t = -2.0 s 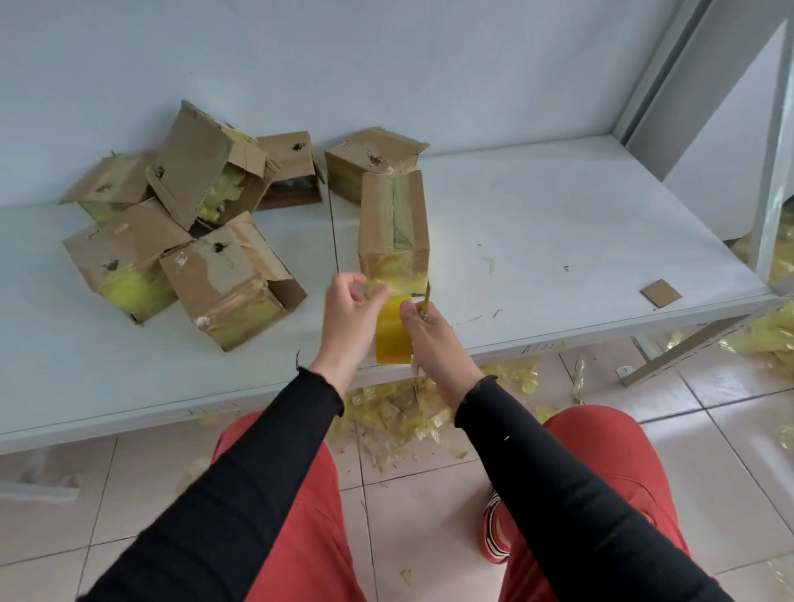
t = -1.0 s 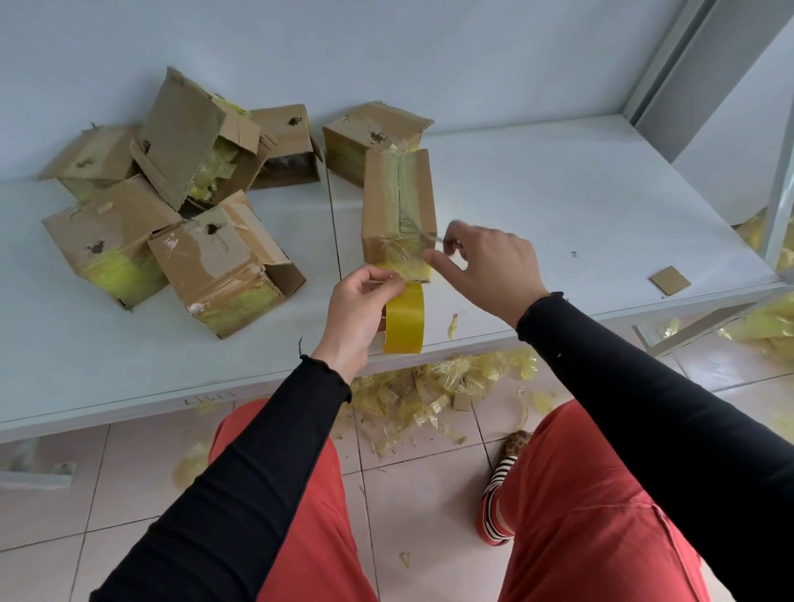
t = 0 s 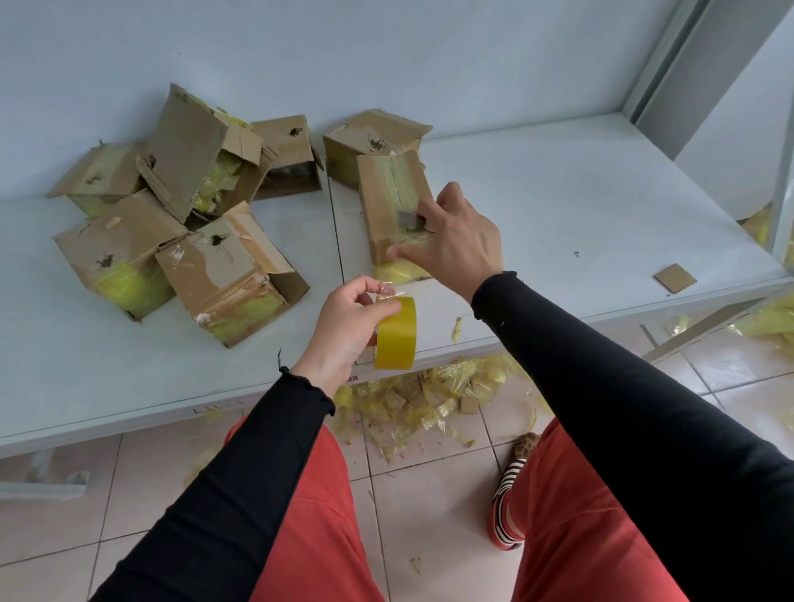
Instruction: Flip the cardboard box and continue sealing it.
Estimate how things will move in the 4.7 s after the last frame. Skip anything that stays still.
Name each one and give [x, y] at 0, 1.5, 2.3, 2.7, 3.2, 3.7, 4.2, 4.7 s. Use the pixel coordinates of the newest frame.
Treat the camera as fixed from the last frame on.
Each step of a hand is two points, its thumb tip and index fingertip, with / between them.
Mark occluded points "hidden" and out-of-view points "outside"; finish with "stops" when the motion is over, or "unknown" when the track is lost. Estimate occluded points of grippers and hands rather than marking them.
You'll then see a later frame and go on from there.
oblong taped cardboard box: [395, 213] [403, 200] [399, 246] [401, 246] [400, 248] [400, 250] [406, 244] [386, 226]
yellow tape roll: [395, 333] [428, 278] [453, 319] [448, 317] [449, 317] [449, 318] [448, 317] [438, 179]
cutter blade with taped handle: [419, 221] [461, 264] [488, 297] [483, 294] [482, 294] [483, 297] [484, 303] [504, 197]
left hand: [399, 302]/[394, 296] [384, 109]/[380, 113] [370, 197]/[367, 203] [374, 202]/[370, 206] [364, 205]/[367, 209] [354, 217]/[365, 209] [377, 187]/[383, 202] [368, 218]/[382, 227]
right hand: [389, 250]/[425, 223] [436, 252]/[433, 275] [459, 297]/[472, 323] [455, 296]/[472, 320] [456, 300]/[474, 319] [457, 299]/[471, 324] [457, 300]/[469, 324] [470, 171]/[445, 164]

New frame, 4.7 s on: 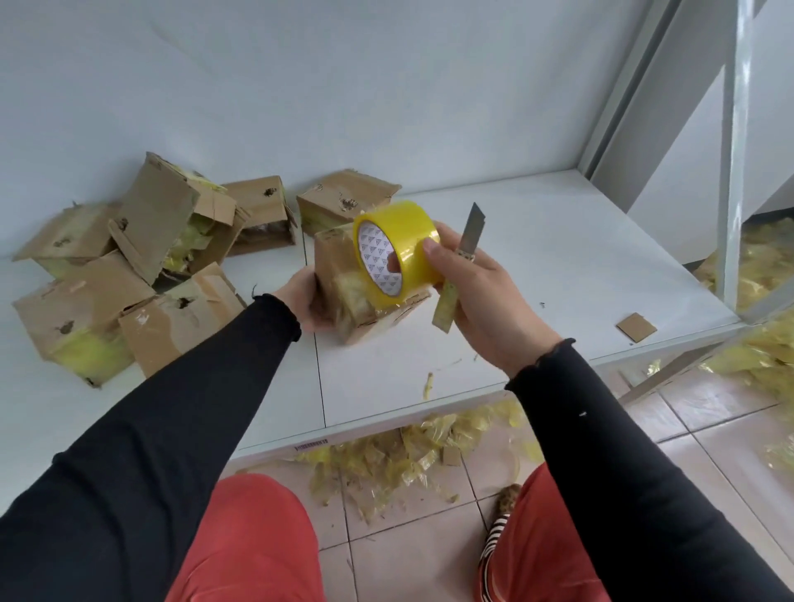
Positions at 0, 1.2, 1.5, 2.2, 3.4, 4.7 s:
oblong taped cardboard box: [354, 285] [361, 277] [353, 271] [370, 314] [375, 274] [375, 274]
yellow tape roll: [396, 249] [408, 370] [401, 317] [364, 267] [365, 385] [363, 391]
cutter blade with taped handle: [459, 266] [432, 326] [449, 311] [422, 277] [394, 370] [406, 334]
left hand: [338, 276]/[352, 284] [353, 299]/[340, 213] [334, 251]/[333, 237] [336, 274]/[368, 255] [423, 305]/[406, 242] [368, 342]/[367, 354]
right hand: [425, 243]/[402, 235] [410, 323]/[420, 347] [421, 279]/[426, 316] [398, 280]/[396, 296] [374, 370]/[366, 377] [416, 321]/[427, 332]

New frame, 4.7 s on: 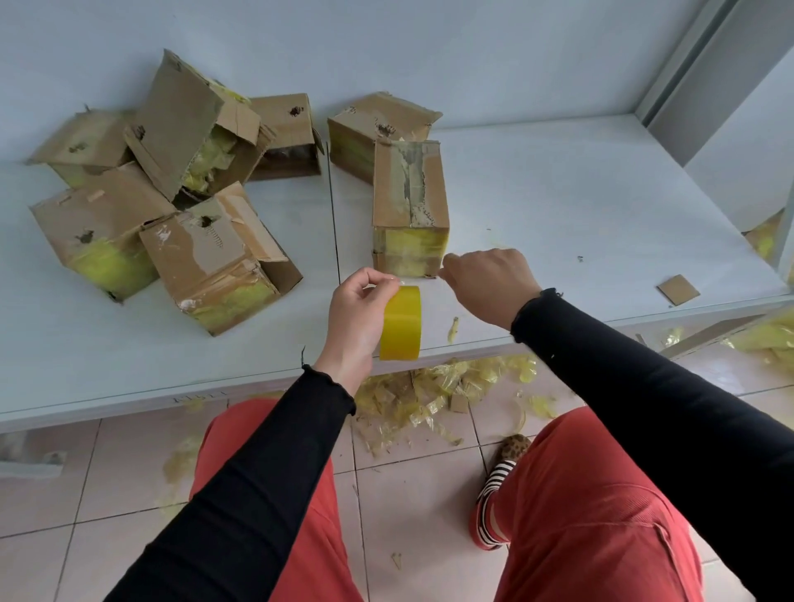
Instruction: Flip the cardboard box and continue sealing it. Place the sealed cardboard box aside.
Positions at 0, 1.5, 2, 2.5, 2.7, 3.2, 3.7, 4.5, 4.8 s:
oblong taped cardboard box: [409, 207] [409, 207] [409, 207] [406, 209] [407, 209] [416, 250] [404, 248] [409, 239] [415, 263]
yellow tape roll: [399, 323] [528, 282] [542, 286] stops
cutter blade with taped handle: [439, 273] [558, 250] [571, 266] stops
left hand: [397, 279]/[396, 291] [538, 328]/[542, 292] [390, 212]/[397, 180] [406, 245]/[403, 194] [404, 252]/[402, 196] [428, 234]/[431, 208] [360, 219]/[350, 195] [388, 139]/[379, 167] [367, 200]/[351, 193]
right hand: [450, 262]/[460, 275] [561, 255]/[562, 258] [449, 214]/[444, 201] [416, 249]/[418, 217] [419, 258]/[416, 216] [472, 216]/[448, 207] [452, 231]/[481, 196] [457, 235]/[467, 248] [479, 247]/[472, 254]

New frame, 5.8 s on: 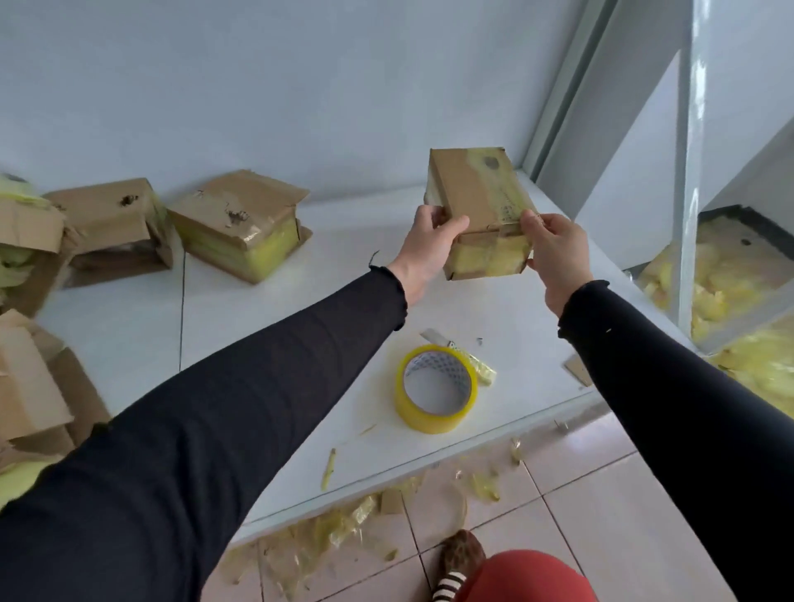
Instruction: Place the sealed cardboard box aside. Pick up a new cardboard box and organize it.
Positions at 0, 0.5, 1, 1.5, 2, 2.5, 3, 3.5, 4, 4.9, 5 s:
oblong taped cardboard box: [481, 211] [516, 176] stops
cardboard box with loose flaps and a dark hole: [239, 225] [239, 225] [239, 225] [239, 225] [239, 225] [259, 288] [202, 415] [225, 408] [220, 422] [209, 445] [209, 441]
left hand: [464, 222]/[450, 220] [514, 178]/[501, 182] [445, 220]/[437, 202] [238, 313]/[237, 274] [163, 215]/[154, 192] [217, 298]/[197, 276] [239, 508]/[228, 431] [146, 407]/[162, 376] [160, 365]/[228, 376] [222, 377]/[262, 363] [229, 372]/[260, 358]
right hand: [526, 212]/[518, 226] [558, 173]/[564, 170] [500, 220]/[499, 203] [305, 272]/[307, 245] [248, 243]/[279, 216] [298, 260]/[318, 257] [283, 333]/[282, 303] [274, 397]/[304, 348] [297, 392]/[299, 352] [277, 377]/[303, 337] [280, 372]/[303, 335]

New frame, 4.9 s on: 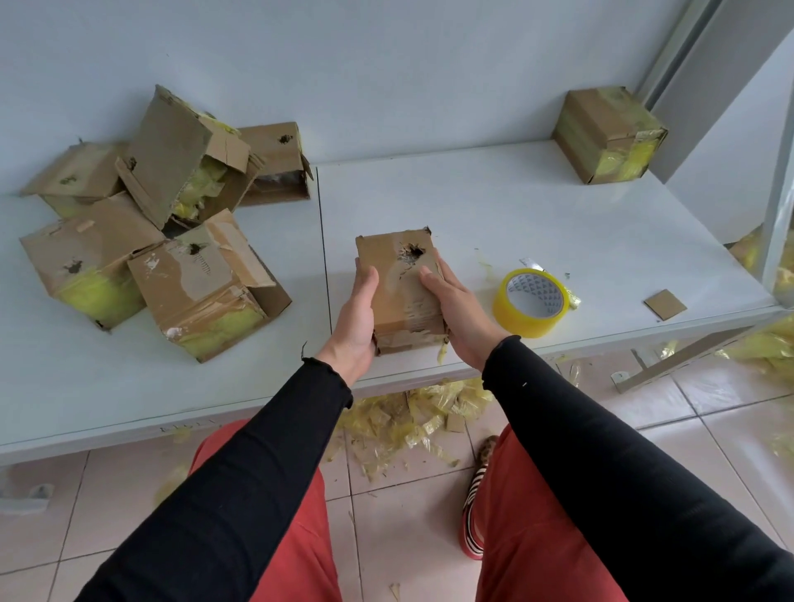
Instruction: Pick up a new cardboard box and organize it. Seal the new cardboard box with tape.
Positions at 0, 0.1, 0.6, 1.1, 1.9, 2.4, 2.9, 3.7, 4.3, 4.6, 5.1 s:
yellow tape roll: [531, 302] [531, 302] [531, 302] [513, 312] [390, 307] [388, 287] [398, 293] [439, 349] [435, 366] [430, 362] [431, 359]
cutter blade with taped handle: [557, 283] [557, 283] [557, 283] [548, 273] [488, 269] [423, 303] [484, 312] [473, 347] [466, 351] [457, 344] [456, 343]
left hand: [376, 267]/[396, 267] [380, 264]/[394, 263] [470, 264]/[466, 214] [560, 307]/[510, 275] [409, 256]/[416, 267] [372, 231]/[384, 240] [399, 252]/[395, 249] [422, 221]/[417, 223] [417, 197]/[410, 201] [417, 205]/[409, 208] [421, 222]/[411, 225]
right hand: [416, 272]/[427, 251] [417, 270]/[426, 250] [557, 266]/[554, 252] [547, 282]/[546, 295] [495, 278]/[497, 293] [426, 304]/[442, 333] [423, 336]/[454, 323] [448, 342]/[450, 361] [445, 345]/[439, 308] [444, 341]/[437, 309] [449, 342]/[440, 315]

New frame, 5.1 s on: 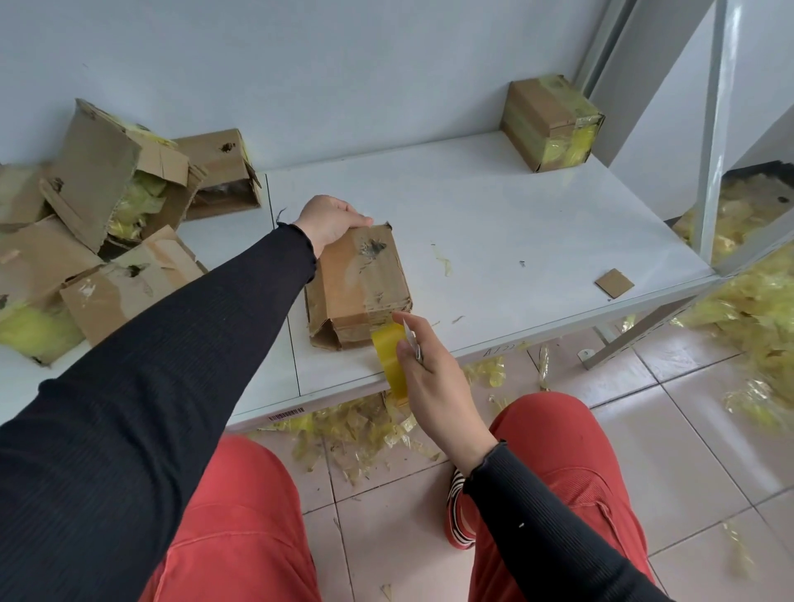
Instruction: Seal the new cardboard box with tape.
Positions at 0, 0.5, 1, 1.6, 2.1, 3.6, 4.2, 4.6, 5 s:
yellow tape roll: [392, 360] [394, 359] [366, 303] [369, 351] [373, 350] [357, 367] [351, 346] [353, 327] [382, 358]
cutter blade with taped handle: [413, 343] [415, 337] [386, 285] [388, 322] [409, 298] [376, 243] [367, 250] [408, 342] [419, 336]
cardboard box with loose flaps and a dark hole: [359, 284] [358, 287] [334, 243] stops
left hand: [374, 222]/[364, 226] [337, 245]/[337, 257] [385, 221]/[354, 191] [396, 225]/[361, 190] [362, 300]/[358, 317] [368, 318]/[372, 330] [350, 310]/[344, 310] [344, 276]/[342, 284] [333, 167]/[331, 168]
right hand: [406, 341]/[396, 316] [405, 334]/[393, 315] [374, 285]/[384, 266] [372, 314]/[375, 341] [389, 297]/[390, 319] [384, 249]/[370, 240] [361, 277]/[370, 247] [375, 330]/[367, 353] [389, 333]/[389, 356]

